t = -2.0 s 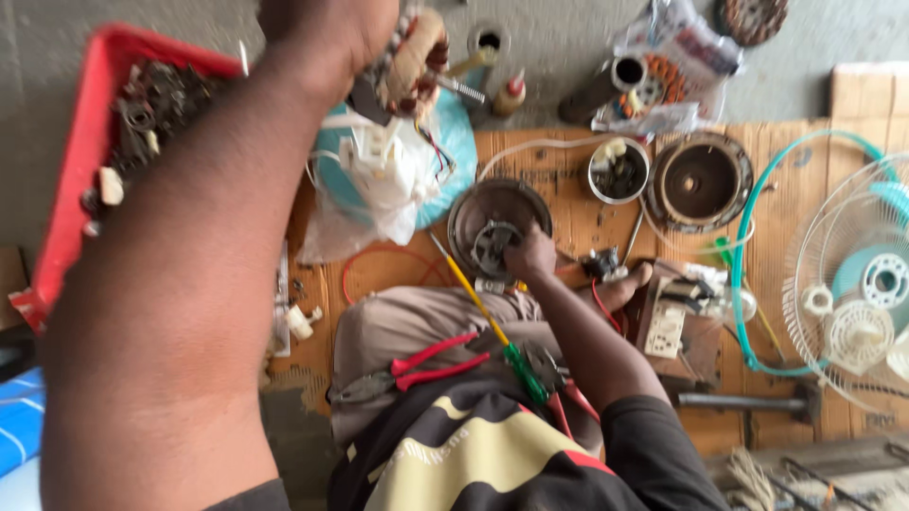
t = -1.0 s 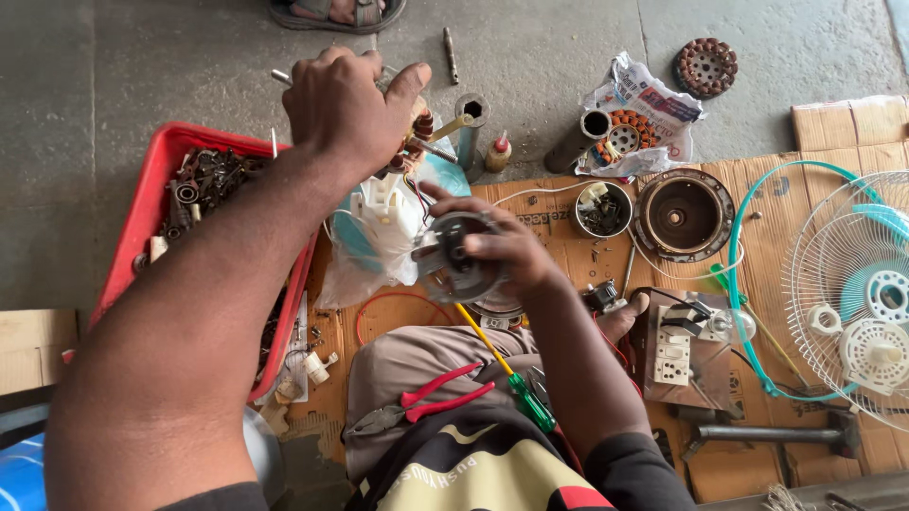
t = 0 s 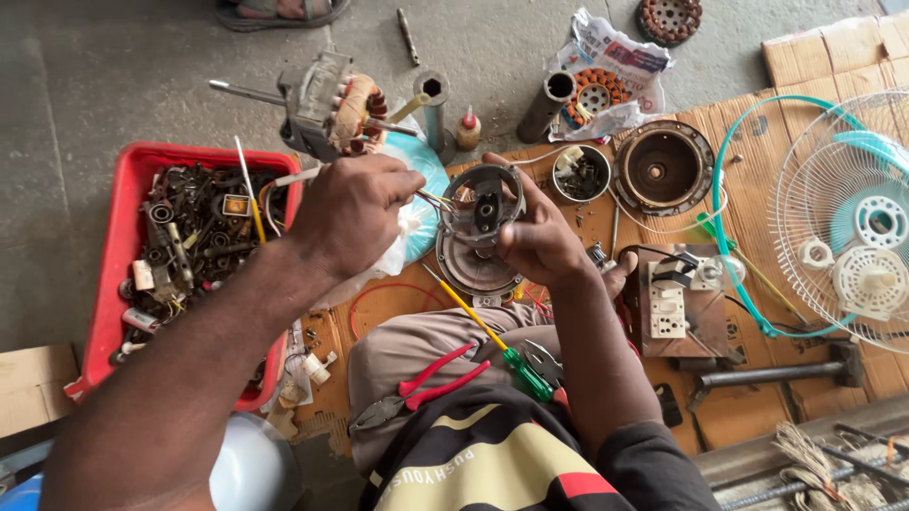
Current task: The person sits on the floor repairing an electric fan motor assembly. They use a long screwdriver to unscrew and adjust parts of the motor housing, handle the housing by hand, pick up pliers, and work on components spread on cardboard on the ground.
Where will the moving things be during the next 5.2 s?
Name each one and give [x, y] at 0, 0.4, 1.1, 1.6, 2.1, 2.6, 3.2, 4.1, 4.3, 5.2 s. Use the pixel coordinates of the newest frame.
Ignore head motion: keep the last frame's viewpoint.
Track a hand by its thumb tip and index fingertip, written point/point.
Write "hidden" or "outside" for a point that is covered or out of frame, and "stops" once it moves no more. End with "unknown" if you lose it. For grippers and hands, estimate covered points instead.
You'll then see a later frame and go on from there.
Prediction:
fan motor with shaft and copper windings: [330, 109] [334, 106] [335, 101] [336, 99] [329, 103] [330, 104] [333, 104] [350, 104] [358, 99] [376, 105]
grey metal motor end cover: [483, 207] [468, 202] [441, 176] [426, 166] [410, 174] [418, 170] [426, 159] [422, 147] [428, 137] [438, 123]
left hand: [402, 194]/[420, 184] [425, 195]/[433, 178] [406, 203]/[435, 194] [408, 181]/[412, 170] [422, 211]/[416, 181] [408, 212]/[406, 186] [400, 195]/[408, 154] [376, 33]/outside [388, 45]/[352, 36] [398, 63]/[370, 50]
right hand: [506, 234]/[484, 160] [482, 236]/[470, 171] [465, 171]/[435, 147] [436, 156]/[428, 150] [426, 156]/[432, 169] [436, 211]/[424, 213] [436, 220]/[429, 221] [416, 186]/[433, 123] [420, 175]/[442, 115] [446, 167]/[460, 100]

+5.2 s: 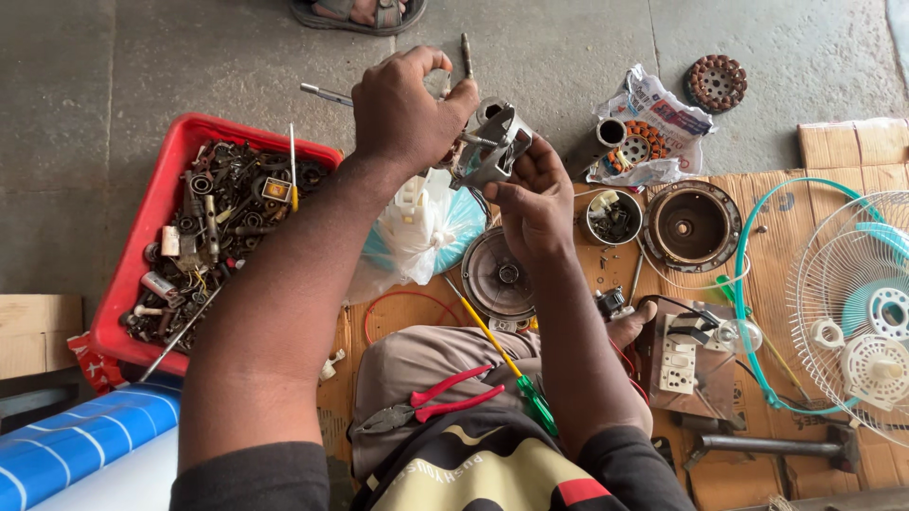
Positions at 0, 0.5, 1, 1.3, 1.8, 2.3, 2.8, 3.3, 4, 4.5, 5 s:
fan motor with shaft and copper windings: [438, 121] [444, 117] [448, 123] [451, 128] [467, 135] [465, 131] [458, 134] [452, 129] [453, 124] [438, 123] [443, 127]
grey metal motor end cover: [493, 148] [500, 150] [502, 149] [511, 147] [501, 142] [499, 142] [495, 149] [490, 144] [486, 136] [469, 142] [474, 141]
left hand: [467, 86]/[442, 70] [473, 90]/[448, 71] [474, 87]/[454, 67] [486, 84]/[464, 63] [475, 47]/[478, 94] [459, 58]/[468, 84] [470, 60]/[478, 81] [468, 62]/[476, 85] [467, 61]/[474, 83] [454, 64]/[469, 80] [460, 67]/[473, 81]
right hand: [494, 190]/[516, 129] [502, 193]/[522, 128] [498, 200]/[535, 120] [511, 199]/[547, 114] [488, 189]/[525, 106] [491, 191]/[513, 105] [488, 175]/[500, 125] [478, 171]/[487, 133] [461, 168]/[478, 124] [441, 191]/[486, 107] [435, 188]/[489, 99]

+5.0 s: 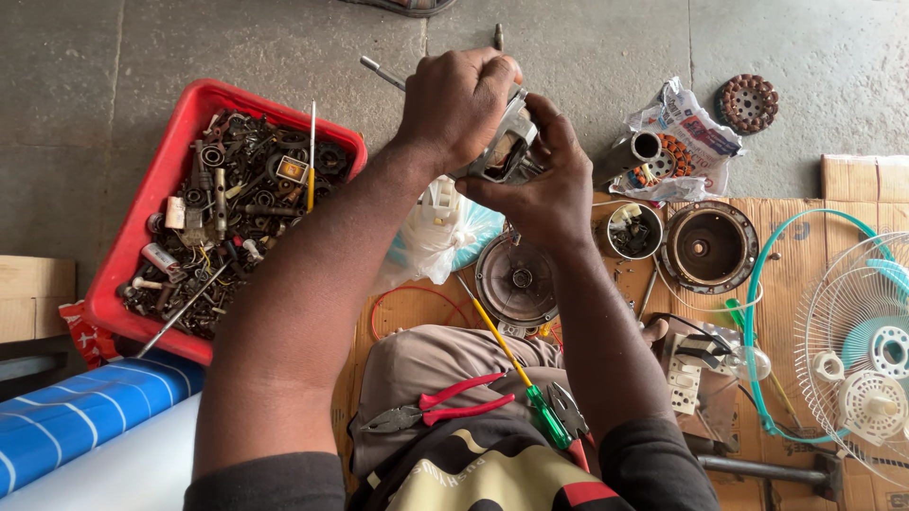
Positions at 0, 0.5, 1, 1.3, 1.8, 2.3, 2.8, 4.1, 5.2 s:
fan motor with shaft and copper windings: [476, 121] [485, 131] [479, 129] [448, 137] [407, 125] [430, 119] [432, 116] [446, 117] [479, 132]
grey metal motor end cover: [507, 139] [513, 150] [511, 144] [464, 154] [425, 140] [451, 125] [457, 122] [470, 124] [500, 134]
combination pliers with orange-red handles: [572, 433] [572, 433] [582, 447] [558, 457] [593, 392] [614, 183] [569, 169] [633, 181] [572, 444]
left hand: [503, 60]/[512, 76] [567, 115]/[511, 78] [560, 121]/[502, 65] [507, 142]/[453, 76] [461, 132]/[417, 80] [474, 127]/[447, 66] [476, 114]/[445, 72] [493, 112]/[463, 56] [531, 131]/[492, 76]
right hand: [462, 185]/[526, 97] [504, 200]/[579, 93] [598, 452]/[628, 438] [569, 498]/[593, 493] [572, 444]/[568, 433] [508, 237]/[543, 217] [501, 246]/[530, 214] [538, 210]/[564, 201] [615, 342]/[620, 339]

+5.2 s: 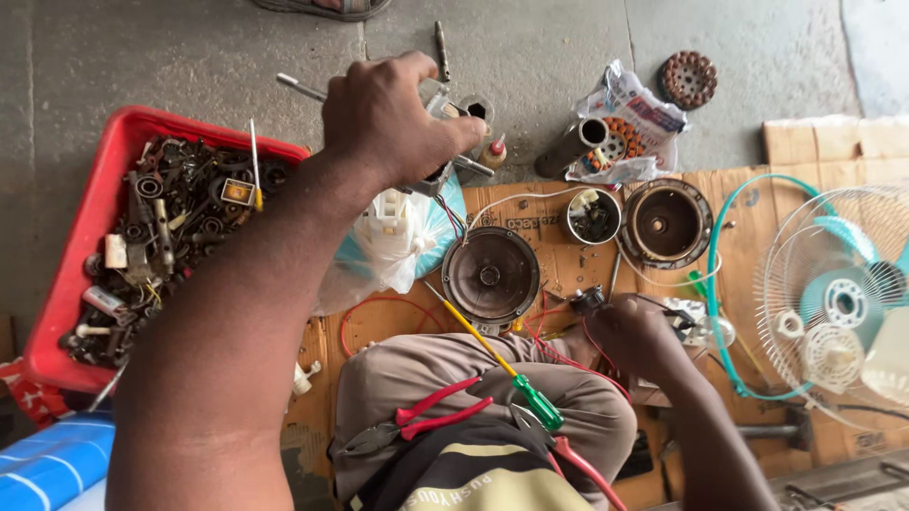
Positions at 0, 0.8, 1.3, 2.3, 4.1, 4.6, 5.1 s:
fan motor with shaft and copper windings: [423, 135] [444, 141] [420, 120] [449, 128] hidden hidden [390, 144]
grey metal motor end cover: [445, 135] [470, 128] [458, 124] [490, 125] hidden hidden [415, 157]
left hand: [474, 129]/[429, 76] [495, 138]/[440, 85] [341, 99]/[339, 112] [316, 138]/[323, 126] unknown
right hand: [587, 326]/[592, 323] [503, 160]/[499, 194] [503, 135]/[483, 123] [524, 135]/[518, 124] [541, 287]/[547, 286] [566, 255]/[571, 253] [505, 163]/[493, 140]

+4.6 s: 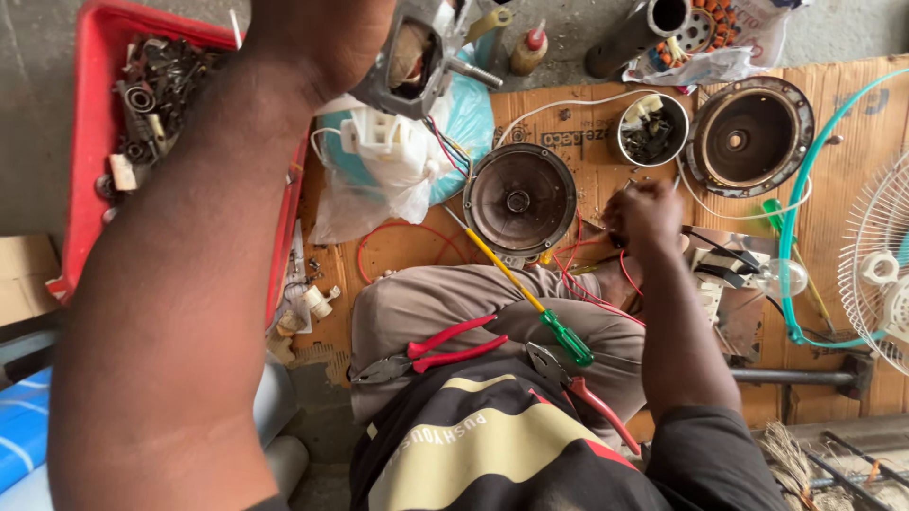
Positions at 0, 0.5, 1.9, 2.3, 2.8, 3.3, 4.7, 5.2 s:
fan motor with shaft and copper windings: hidden [392, 39] [371, 34] [382, 28] [392, 36] [375, 52] hidden hidden
grey metal motor end cover: hidden [426, 56] [408, 60] [416, 50] [423, 56] [407, 66] hidden hidden
long thin metal bolt: hidden [492, 23] outside outside outside hidden hidden hidden
right hand: [616, 173]/[623, 172] [544, 63]/[531, 28] [459, 33]/[470, 10] [457, 14]/outside outside [635, 109]/[630, 113] [493, 96]/[488, 74] [472, 79]/[483, 77]

